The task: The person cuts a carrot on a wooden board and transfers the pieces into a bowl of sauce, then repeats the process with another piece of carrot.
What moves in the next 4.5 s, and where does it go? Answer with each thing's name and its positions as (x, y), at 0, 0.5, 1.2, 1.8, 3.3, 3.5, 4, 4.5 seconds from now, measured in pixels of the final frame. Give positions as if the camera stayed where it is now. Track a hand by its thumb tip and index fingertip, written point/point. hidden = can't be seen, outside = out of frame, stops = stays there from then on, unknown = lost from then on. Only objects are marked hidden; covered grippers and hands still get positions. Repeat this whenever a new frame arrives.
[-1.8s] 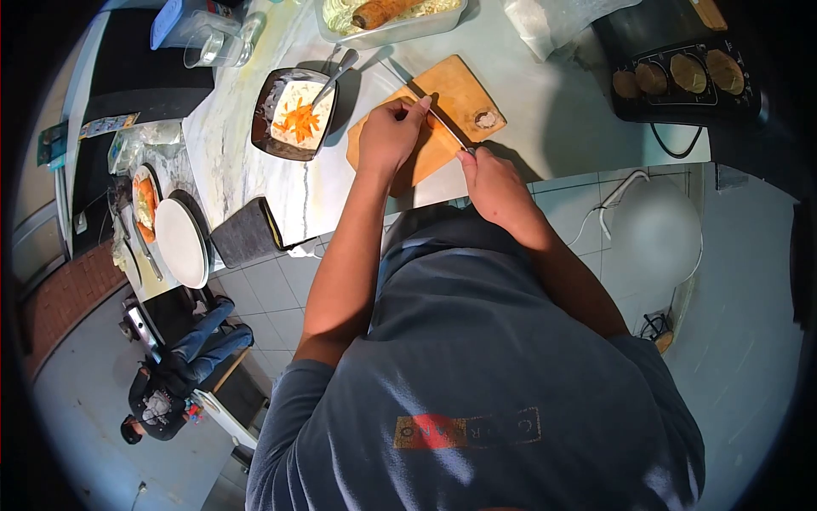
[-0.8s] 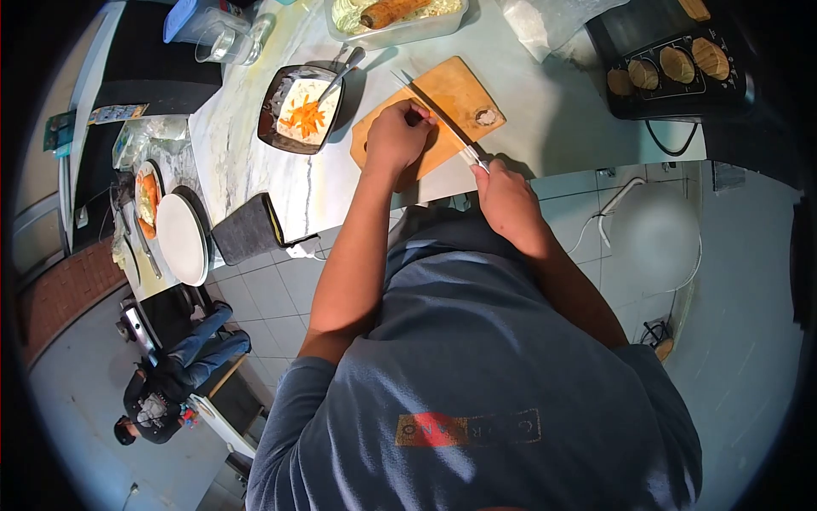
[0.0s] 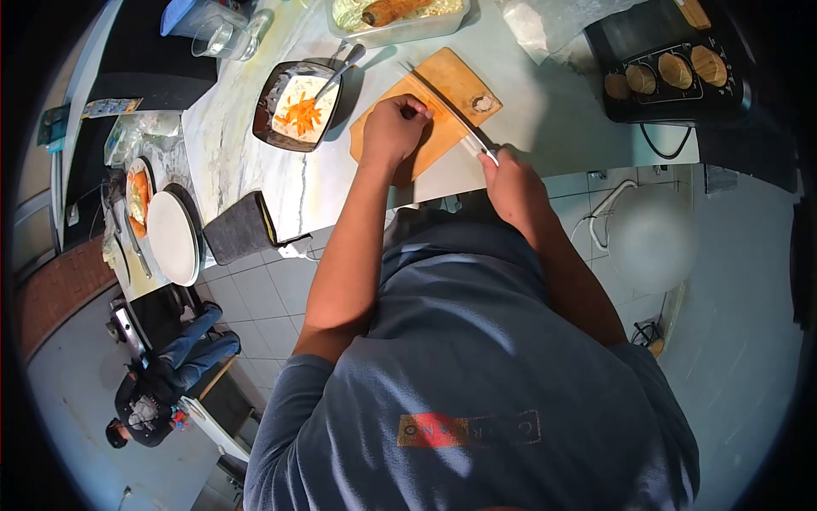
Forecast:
kitchen knife: (462, 121) (447, 118) stops
left hand: (430, 115)/(421, 118) (418, 95)/(419, 111) (425, 89)/(418, 115) (428, 87)/(419, 115) (420, 108)/(417, 114) (410, 90)/(417, 109) (423, 89)/(416, 115) (425, 90)/(416, 115)
right hand: (482, 156)/(499, 168) (461, 145)/(478, 161) (462, 146)/(479, 161) (461, 145)/(478, 161) (459, 149)/(475, 163) stops

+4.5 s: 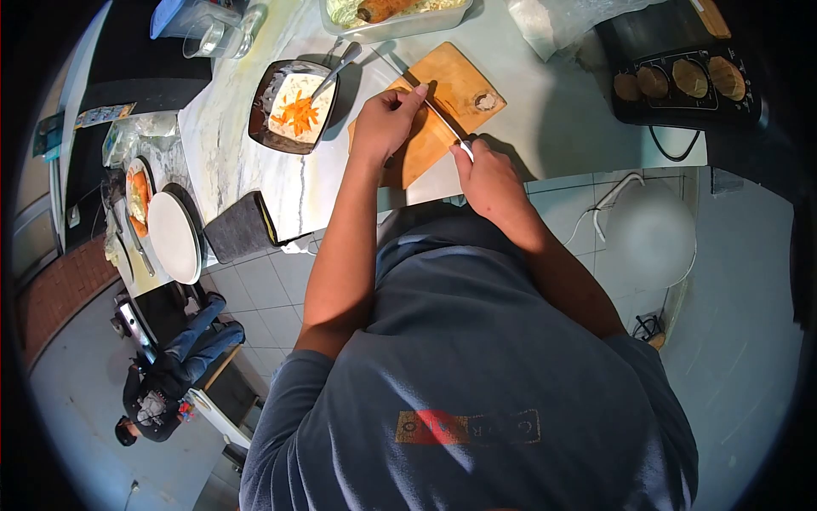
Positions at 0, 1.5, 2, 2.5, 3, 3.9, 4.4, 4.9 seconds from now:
kitchen knife: (444, 121) (454, 117) (473, 133) (476, 107) (461, 111) (498, 101) (493, 98) (494, 96)
left hand: (425, 89)/(416, 114) (406, 101)/(393, 108) (447, 110)/(411, 99) (404, 82)/(386, 96) (434, 124)/(411, 122) (438, 116)/(424, 109) stops
right hand: (456, 148)/(473, 159) (489, 153)/(509, 160) (491, 158)/(513, 160) (504, 144)/(523, 161) (493, 145)/(507, 163) (530, 133)/(543, 149) stops

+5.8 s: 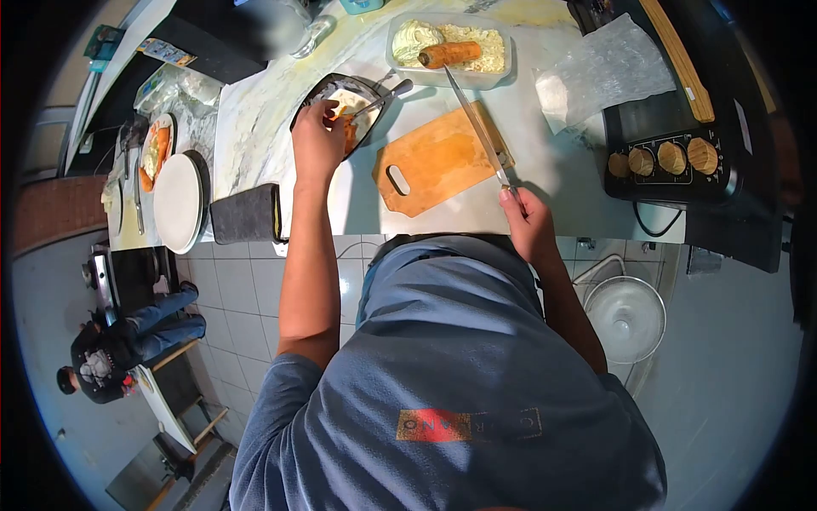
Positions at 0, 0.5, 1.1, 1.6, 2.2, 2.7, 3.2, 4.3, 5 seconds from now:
kitchen knife: (484, 141) (514, 168) (532, 178) (506, 166) (521, 160) (520, 155) (541, 168) (539, 155) (501, 138)
large carrot: (451, 54) (450, 54) (459, 57) (440, 151) (441, 135) (453, 112) (466, 59) (451, 60) (451, 60)
left hand: (342, 115)/(334, 104) (436, 72)/(413, 47) (456, 74)/(424, 57) (439, 167)/(413, 156) (450, 154)/(437, 126) (462, 125)/(449, 100) (463, 60)/(467, 46) (462, 148)/(455, 142) (328, 135)/(325, 123)
right hand: (503, 194)/(511, 215) (514, 218)/(511, 226) (528, 229)/(522, 238) (518, 206)/(522, 223) (529, 205)/(537, 224) (526, 201)/(532, 220) (538, 215)/(538, 233) (542, 199)/(546, 213) (521, 187)/(528, 197)

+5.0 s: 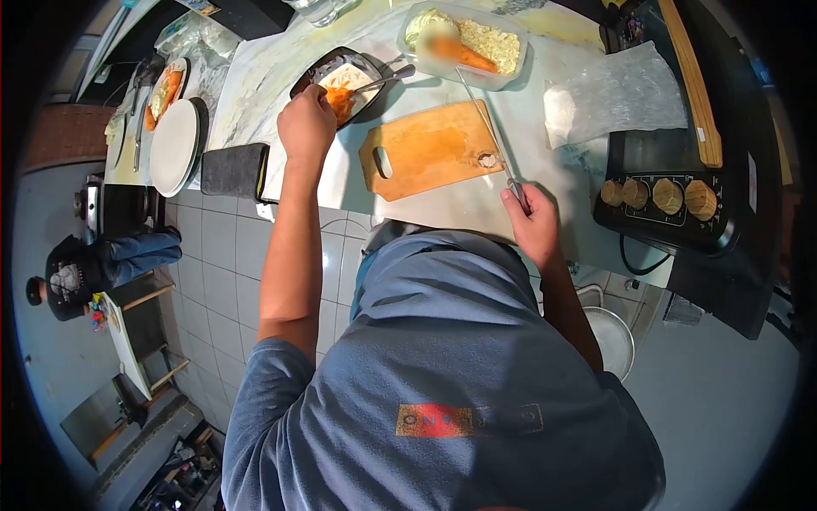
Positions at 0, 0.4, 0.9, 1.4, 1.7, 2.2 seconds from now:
kitchen knife: (494, 141) (516, 150) (526, 157) (494, 145) (480, 140) (482, 143)
left hand: (325, 106)/(325, 93) (453, 141)/(451, 135) (466, 142)/(459, 136) (375, 106)/(366, 103) (327, 94)/(321, 89) (328, 92)/(329, 85)
right hand: (504, 193)/(510, 205) (522, 203)/(524, 213) (527, 213)/(528, 221) (503, 202)/(505, 210) (489, 197)/(493, 207) (479, 201)/(482, 212)

